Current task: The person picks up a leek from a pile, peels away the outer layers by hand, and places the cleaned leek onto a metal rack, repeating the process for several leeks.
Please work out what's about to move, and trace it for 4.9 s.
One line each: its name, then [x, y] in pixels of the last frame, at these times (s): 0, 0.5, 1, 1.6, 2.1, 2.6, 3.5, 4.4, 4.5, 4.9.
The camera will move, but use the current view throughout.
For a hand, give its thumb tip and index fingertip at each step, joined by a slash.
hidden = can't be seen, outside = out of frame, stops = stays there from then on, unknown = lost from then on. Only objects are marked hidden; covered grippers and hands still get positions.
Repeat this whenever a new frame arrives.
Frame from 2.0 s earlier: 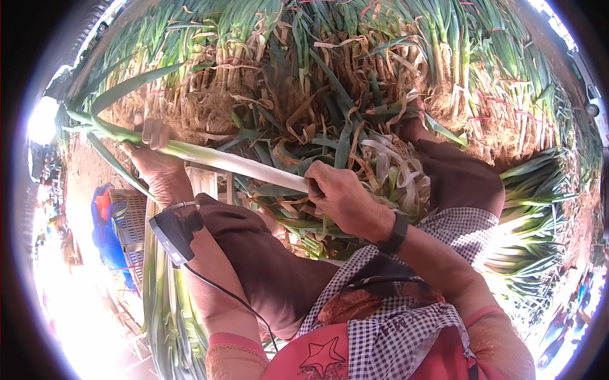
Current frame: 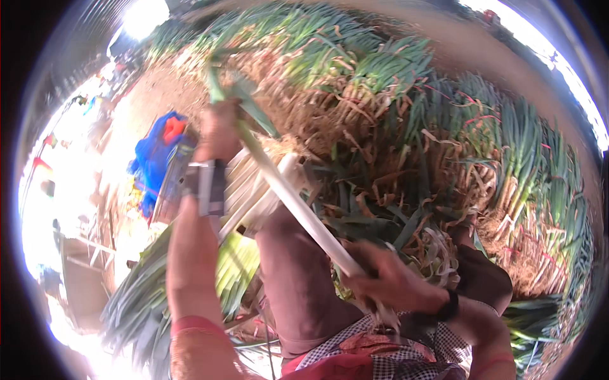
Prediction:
leek with long white stalk: [266, 169] [182, 218] [200, 201] hidden hidden hidden hidden hidden hidden hidden
thick leek with broad green leaves: hidden hidden hidden hidden [406, 159] [413, 148] [441, 176] [428, 199] [432, 200] [415, 191]
left hand: [233, 109]/[241, 105] [131, 284]/[130, 274] [165, 230]/[164, 224] [201, 197]/[206, 187] [174, 222]/[176, 214] [180, 209]/[183, 199] [452, 156]/[448, 149] [437, 158]/[442, 150] [438, 163]/[444, 160] [424, 152]/[425, 151]
right hand: [347, 277]/[342, 259] [245, 173]/[231, 168] [254, 154]/[254, 151] [369, 183]/[366, 181] [394, 192]/[399, 193] [385, 212]/[384, 199] [452, 226]/[440, 211] [412, 245]/[416, 232] [415, 236]/[420, 224] [393, 248]/[400, 242]

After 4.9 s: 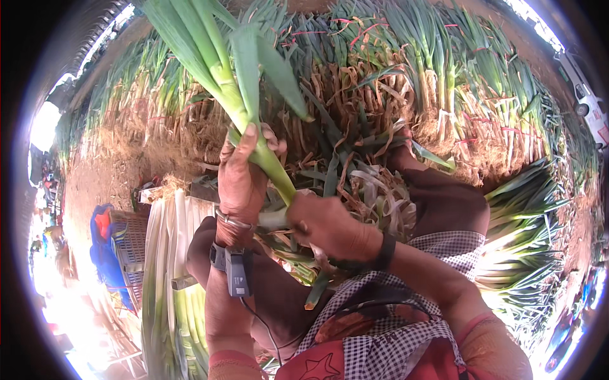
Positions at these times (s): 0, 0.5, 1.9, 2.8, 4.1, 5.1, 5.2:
thick leek with broad green leaves: [272, 167] [203, 173] [219, 177] [217, 180] [218, 170] [236, 169] [237, 169]
left hand: [248, 125]/[258, 120] [132, 138]/[149, 120] [140, 151]/[156, 119] [137, 151]/[154, 124] [133, 160]/[150, 143] [167, 146]/[184, 140] [170, 145]/[185, 140]
right hand: [295, 233]/[296, 223] [353, 263]/[349, 259] [277, 187]/[278, 181] [285, 220]/[289, 206] [303, 191]/[310, 184] [300, 180]/[301, 171] [302, 176]/[302, 166]

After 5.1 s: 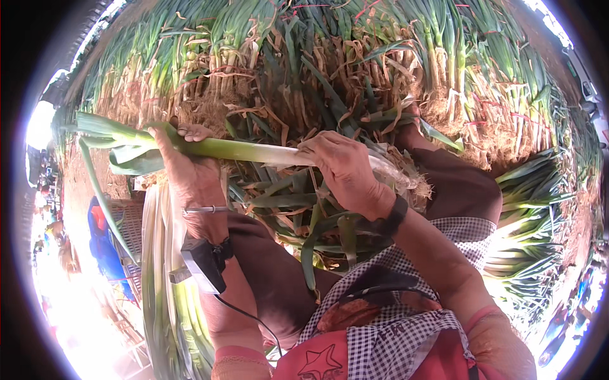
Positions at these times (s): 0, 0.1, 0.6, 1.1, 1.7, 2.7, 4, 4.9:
thick leek with broad green leaves: [233, 151] [233, 150] [240, 152] [241, 154] [238, 159] [225, 169] [212, 157] [207, 152]
left hand: [155, 130]/[174, 121] [158, 128]/[175, 122] [167, 123]/[183, 119] [166, 123]/[187, 109] [161, 117]/[191, 98] [132, 130]/[169, 111] [134, 152]/[142, 138] [139, 141]/[171, 96]
right hand: [306, 161]/[308, 151] [309, 157]/[308, 146] [306, 168]/[312, 157] [313, 154]/[312, 150] [310, 172]/[310, 172] [313, 212]/[319, 198] [330, 181]/[327, 169] [282, 195]/[291, 175]

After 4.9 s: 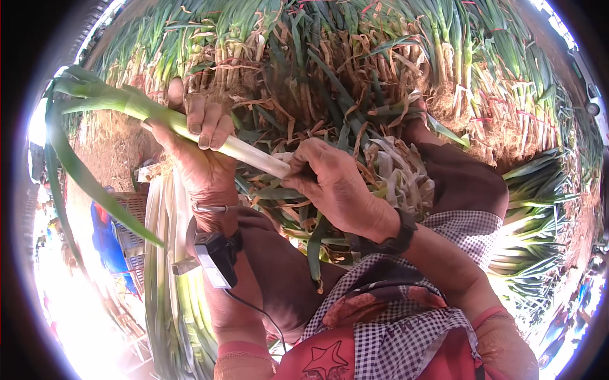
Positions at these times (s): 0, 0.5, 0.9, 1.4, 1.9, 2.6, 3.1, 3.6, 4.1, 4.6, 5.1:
thick leek with broad green leaves: [214, 139] [227, 135] [228, 139] [214, 153] [200, 150] [175, 169] [248, 159] [91, 238] [143, 272] [153, 254] hidden
left hand: [145, 126]/[178, 82] [159, 123]/[195, 78] [162, 109]/[188, 80] [136, 128]/[157, 97] [113, 161]/[135, 124] [121, 177]/[140, 150] [243, 114]/[232, 114] [58, 252]/[59, 240] [149, 335]/[154, 328] [161, 309]/[151, 296] [158, 280]/[153, 261]
right hand: [290, 184]/[299, 164] [292, 177]/[299, 163] [309, 190]/[315, 180] [391, 198]/[387, 192] [318, 170]/[309, 159] [354, 160]/[351, 138] [324, 287]/[318, 291] [166, 236]/[154, 220] [156, 215]/[156, 214] [169, 194]/[166, 195] [166, 204]/[163, 201]

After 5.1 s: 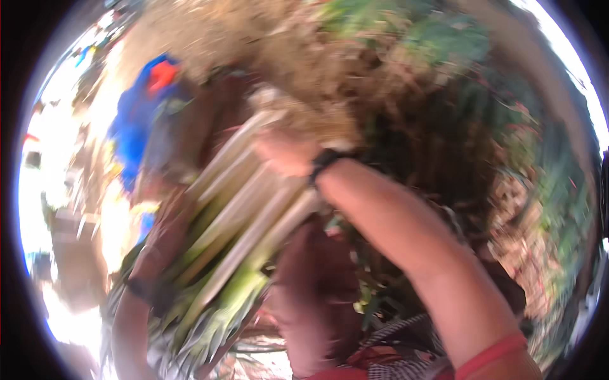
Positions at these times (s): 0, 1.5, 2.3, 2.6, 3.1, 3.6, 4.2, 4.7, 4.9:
slender leek with green leaves: hidden [471, 138] [490, 245] [510, 215] [508, 209] [499, 223] [482, 214] [479, 227] [467, 227]
left hand: [184, 220]/[196, 197] [483, 220]/[474, 216] [489, 201]/[482, 206] [505, 223]/[500, 220] [560, 169]/[538, 160] [532, 190]/[513, 191] [519, 129]/[503, 138] [513, 145]/[497, 147] [511, 138]/[504, 150]
right hand: [271, 153]/[267, 146] [450, 174]/[445, 177] [501, 285]/[488, 288] [472, 290]/[474, 284] [447, 290]/[460, 282] [508, 217]/[496, 210] [421, 290]/[426, 282] [465, 254]/[459, 234] [440, 259]/[430, 246]

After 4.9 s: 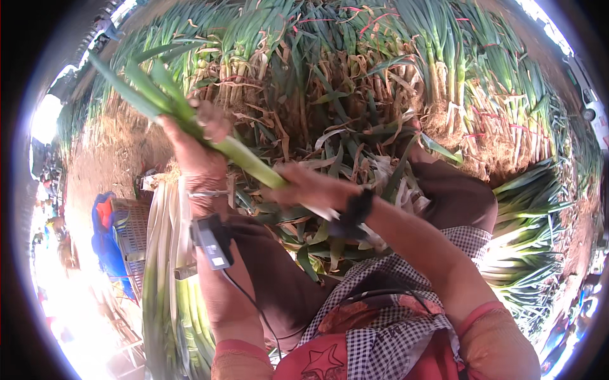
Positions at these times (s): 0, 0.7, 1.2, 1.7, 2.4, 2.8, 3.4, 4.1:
slender leek with green leaves: [247, 161] [264, 151] [266, 148] [219, 167] [188, 184] [173, 189] [182, 186] [150, 290]
left hand: [163, 115]/[202, 103] [170, 105]/[231, 83] [195, 104]/[211, 69] [140, 122]/[153, 103] [137, 141]/[136, 134] [111, 170]/[114, 162] [127, 169]/[133, 160] [161, 353]/[156, 352]
right hand: [274, 197]/[271, 193] [293, 193]/[302, 175] [335, 147]/[327, 152] [349, 238]/[344, 223] [313, 262]/[303, 244] [410, 230]/[403, 231] [308, 236]/[294, 212] [156, 214]/[152, 214]

